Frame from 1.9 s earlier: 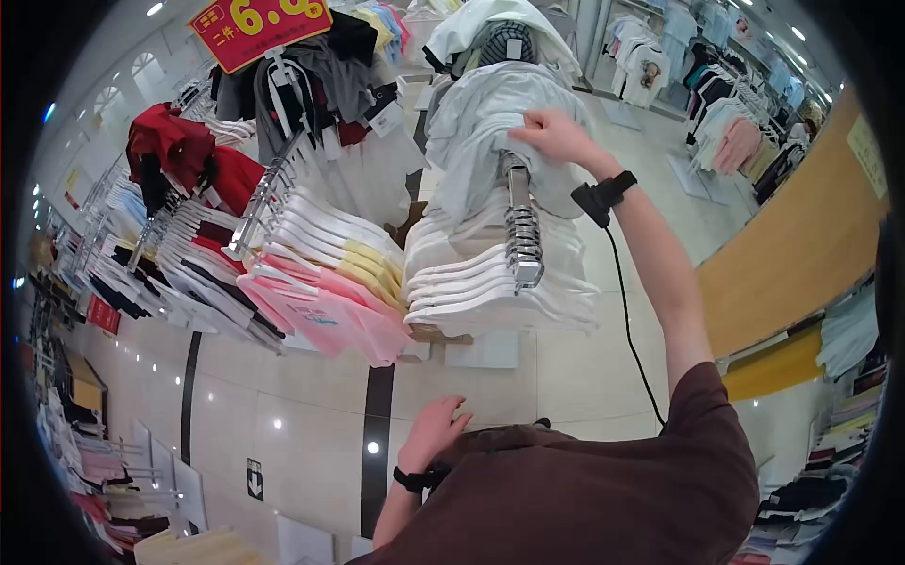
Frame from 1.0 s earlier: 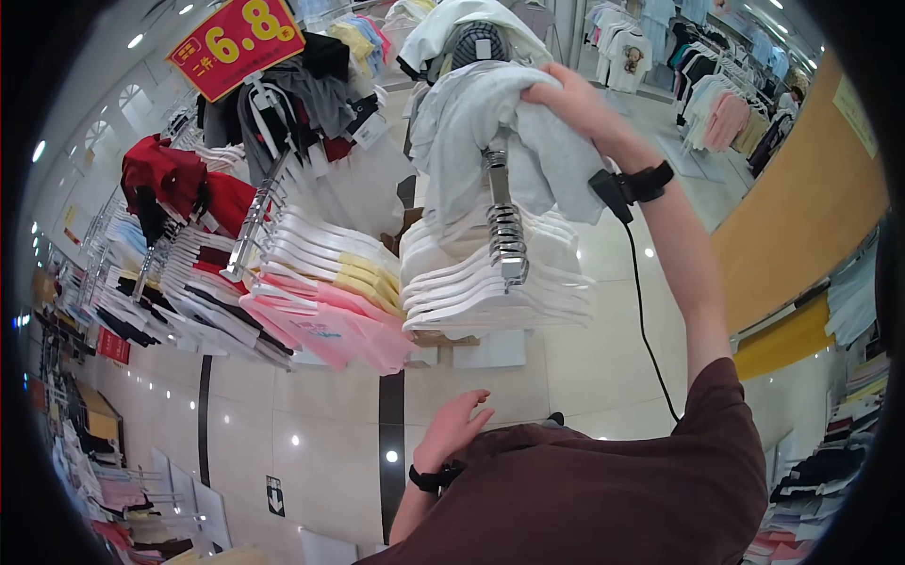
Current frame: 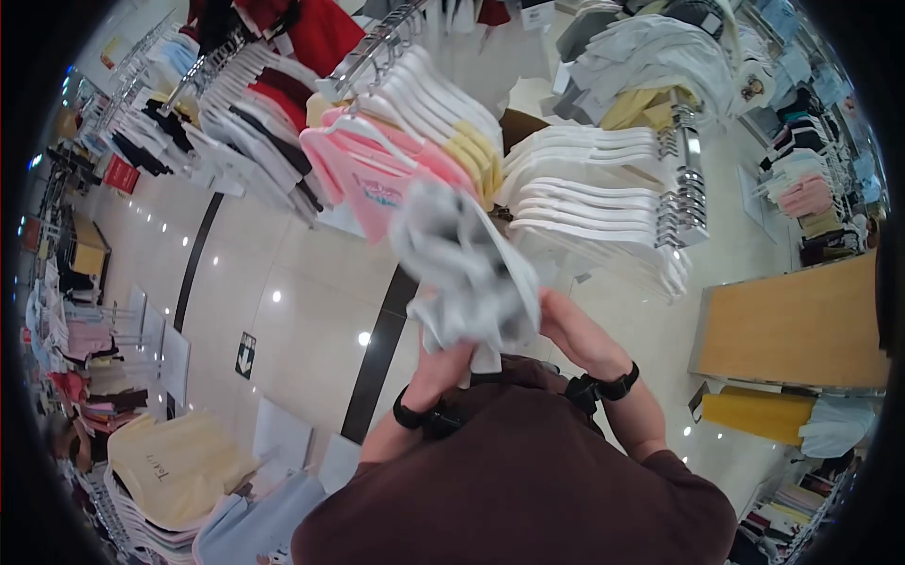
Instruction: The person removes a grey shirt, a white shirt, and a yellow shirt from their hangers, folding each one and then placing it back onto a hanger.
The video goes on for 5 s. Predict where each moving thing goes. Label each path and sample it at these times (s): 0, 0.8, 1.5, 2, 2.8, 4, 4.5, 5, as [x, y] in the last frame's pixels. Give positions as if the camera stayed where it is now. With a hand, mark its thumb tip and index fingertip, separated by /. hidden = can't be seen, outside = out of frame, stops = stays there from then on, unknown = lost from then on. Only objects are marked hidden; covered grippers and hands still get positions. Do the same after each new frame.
light grey shirt: [464, 268] [504, 308] [507, 314] [492, 319] [434, 334] [468, 331] [519, 347] [545, 328]
left hand: [484, 321]/[472, 291] [474, 287]/[484, 276] [482, 292]/[507, 285] [407, 281]/[435, 278] [416, 306]/[431, 308] [458, 309]/[479, 309] [515, 301]/[528, 353] [490, 322]/[490, 309]
right hand: [537, 289]/[504, 285] [552, 304]/[536, 293] [523, 327]/[519, 283] [587, 305]/[573, 298] [571, 365]/[564, 368] [752, 160]/[757, 156] [547, 335]/[551, 304] [595, 319]/[585, 302]

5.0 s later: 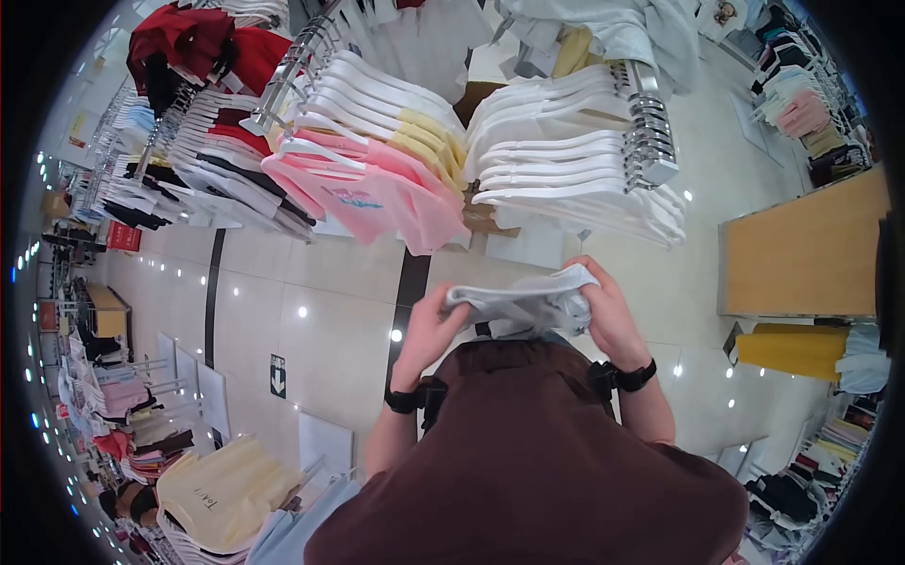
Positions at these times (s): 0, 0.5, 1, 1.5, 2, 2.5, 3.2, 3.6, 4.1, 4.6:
light grey shirt: [523, 304] [606, 317] [595, 320] [608, 353] [616, 342] [653, 321] [690, 349] [667, 327] [665, 314] [660, 316]
white hanger: hidden hidden hidden [636, 133] [673, 125] [767, 257] [719, 319] [697, 307] [705, 295] [689, 304]
left hand: [466, 307]/[465, 294] [539, 308]/[535, 293] [598, 343]/[594, 333] [606, 395]/[614, 385] [597, 376]/[598, 366] [649, 320]/[640, 321] [684, 352]/[681, 334] [631, 312]/[633, 305] [600, 308]/[599, 299] [614, 303]/[605, 294]
right hand: [575, 285]/[560, 269] [650, 302]/[647, 281] [681, 170]/[670, 152] [653, 149]/[643, 145] [691, 147]/[680, 131] [791, 271]/[769, 261] [733, 287]/[718, 303] [718, 286]/[708, 297] [728, 278]/[721, 264] [693, 297]/[691, 282]

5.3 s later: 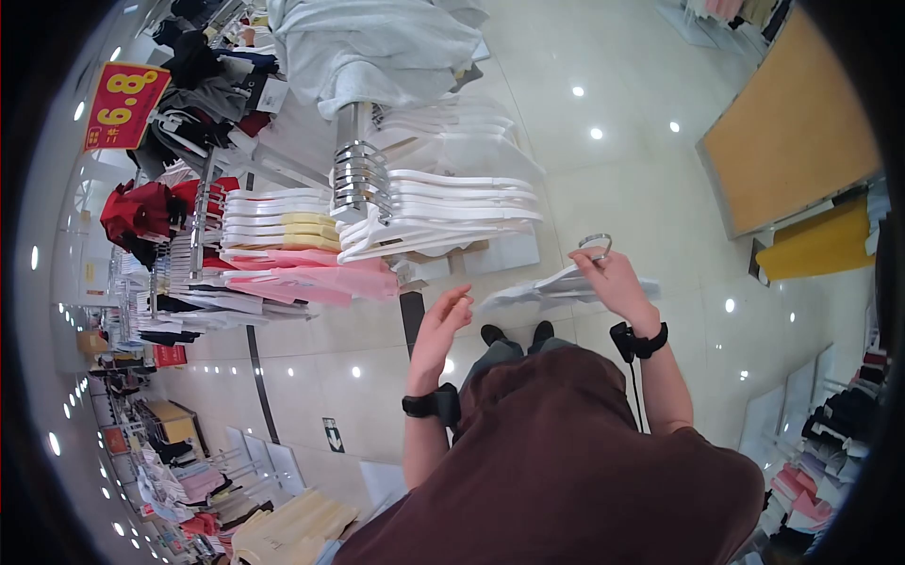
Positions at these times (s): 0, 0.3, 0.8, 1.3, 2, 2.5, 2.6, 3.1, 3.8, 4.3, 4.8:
light grey shirt: [552, 297] [587, 253] [497, 164] [339, 198] [335, 230] [332, 224] [332, 223] [333, 212] [324, 211] stops
light grey shirt: [375, 49] [375, 49] [375, 49] [375, 49] [375, 49] [375, 49] [375, 49] [375, 49] [375, 49] [365, 31] [395, 29]
white hanger: [573, 270] [587, 206] [487, 144] [404, 166] [424, 183] [419, 178] [421, 175] [415, 144] stops
left hand: [464, 302]/[469, 290] [419, 283]/[430, 273] [348, 288]/[357, 278] [315, 268]/[320, 259] [338, 251]/[344, 245] [332, 252]/[331, 240] [333, 252]/[332, 239] [340, 261]/[334, 243] [342, 258]/[336, 238] [337, 274]/[329, 255] [321, 287]/[323, 264]
right hand: [579, 260]/[579, 259] [594, 195]/[594, 198] [472, 139]/[472, 141] [389, 145]/[393, 147] [411, 170]/[404, 172] [425, 175]/[413, 170] [424, 173]/[414, 170] [418, 148]/[415, 148] [422, 164]/[419, 161] [433, 59]/[421, 25] outside

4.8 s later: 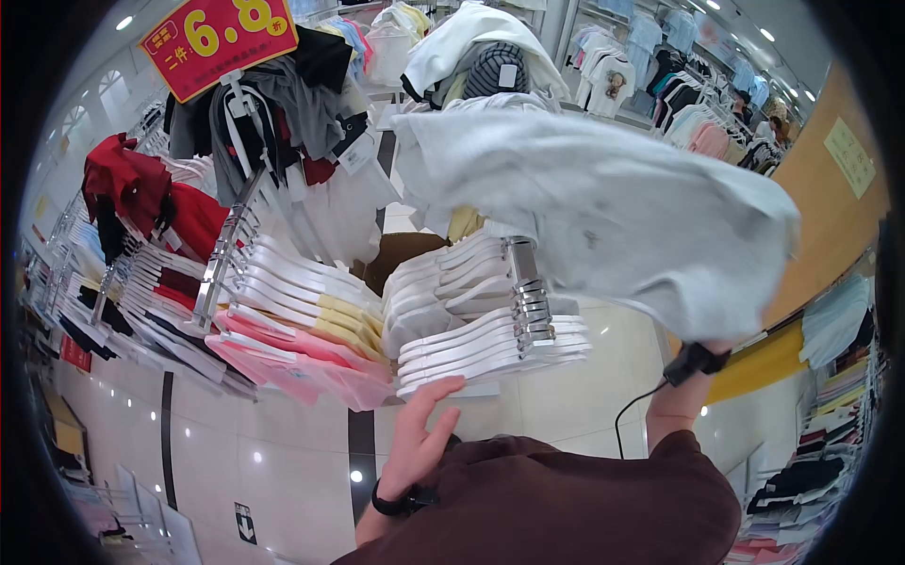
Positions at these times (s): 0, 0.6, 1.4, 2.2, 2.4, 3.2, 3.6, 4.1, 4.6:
light grey shirt: [622, 205] [677, 376] [645, 399] [667, 417] [630, 425] [540, 442] [533, 441] [533, 444] [509, 431]
left hand: [452, 407]/[454, 382] [565, 449]/[566, 421] [631, 421]/[628, 410] [589, 461]/[577, 433] [635, 468]/[637, 422] [571, 440]/[565, 441] [523, 460]/[528, 449] [527, 446]/[529, 432] [507, 426]/[507, 417]
right hand: [768, 264]/[739, 218] [787, 339]/[777, 302] [749, 378]/[741, 363] [676, 407]/[696, 381] [656, 413]/[645, 402] [580, 451]/[571, 436] [588, 430]/[580, 415] [569, 329]/[564, 311] [563, 298]/[563, 290]

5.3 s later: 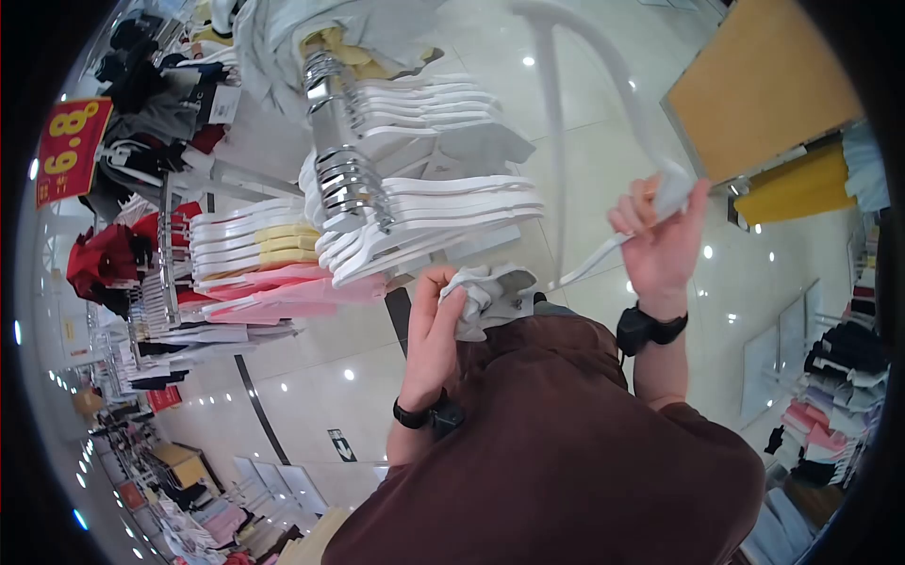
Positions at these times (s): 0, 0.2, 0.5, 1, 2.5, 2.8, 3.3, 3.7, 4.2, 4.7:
light grey shirt: [488, 297] [520, 303] [526, 320] [544, 294] [524, 205] [431, 173] [317, 236] [323, 254] [312, 228] [305, 229]
white hanger: [662, 191] [637, 212] [588, 268] [597, 266] [511, 154] [399, 140] [364, 170] [374, 173] [365, 150] [354, 156]
left hand: [457, 290]/[462, 278] [498, 304]/[503, 285] [466, 336]/[474, 307] [479, 301]/[471, 293] [387, 274]/[407, 251] [397, 261]/[416, 241] [401, 245]/[421, 230] [407, 266]/[426, 246] [403, 254]/[426, 236] [375, 276]/[401, 256]
right hand: [709, 181]/[660, 196] [680, 177]/[642, 215] [635, 211]/[611, 249] [610, 250]/[617, 263] [535, 157]/[527, 150] [406, 143]/[402, 137] [393, 160]/[379, 162] [396, 168]/[393, 152] [384, 144]/[379, 134] [302, 14]/outside

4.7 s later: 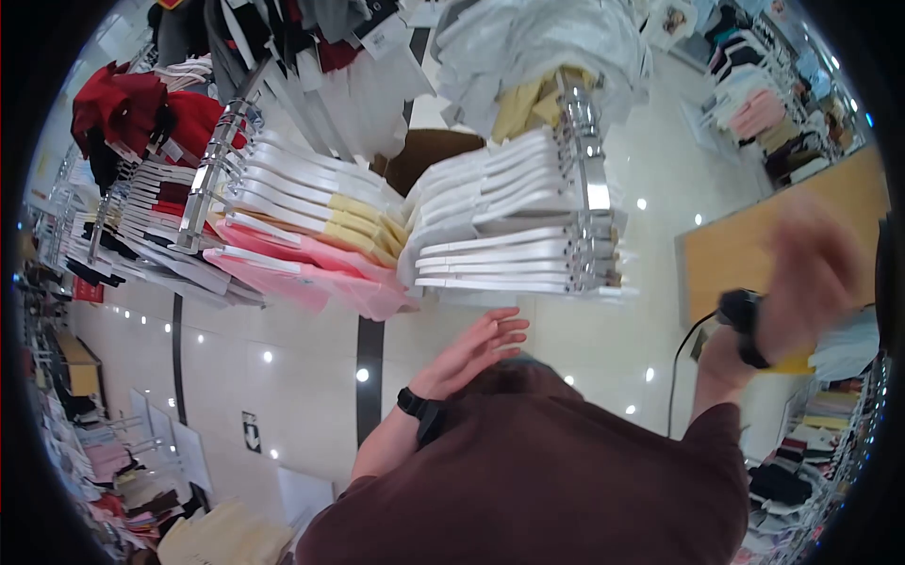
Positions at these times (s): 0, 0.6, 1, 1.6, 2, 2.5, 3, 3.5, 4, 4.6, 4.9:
light grey shirt: [544, 42] [544, 42] [544, 42] [544, 42] [544, 42] [544, 42] [513, 32] [535, 14] [567, 45] [582, 19] [650, 35]
left hand: [497, 324]/[517, 312] [494, 317]/[501, 299] [504, 324]/[511, 306] [497, 327]/[503, 311] [492, 333]/[496, 316] [491, 338]/[496, 320] [496, 350]/[499, 329] [489, 451]/[527, 416] outside [592, 97]/[587, 73] [590, 82]/[584, 44]

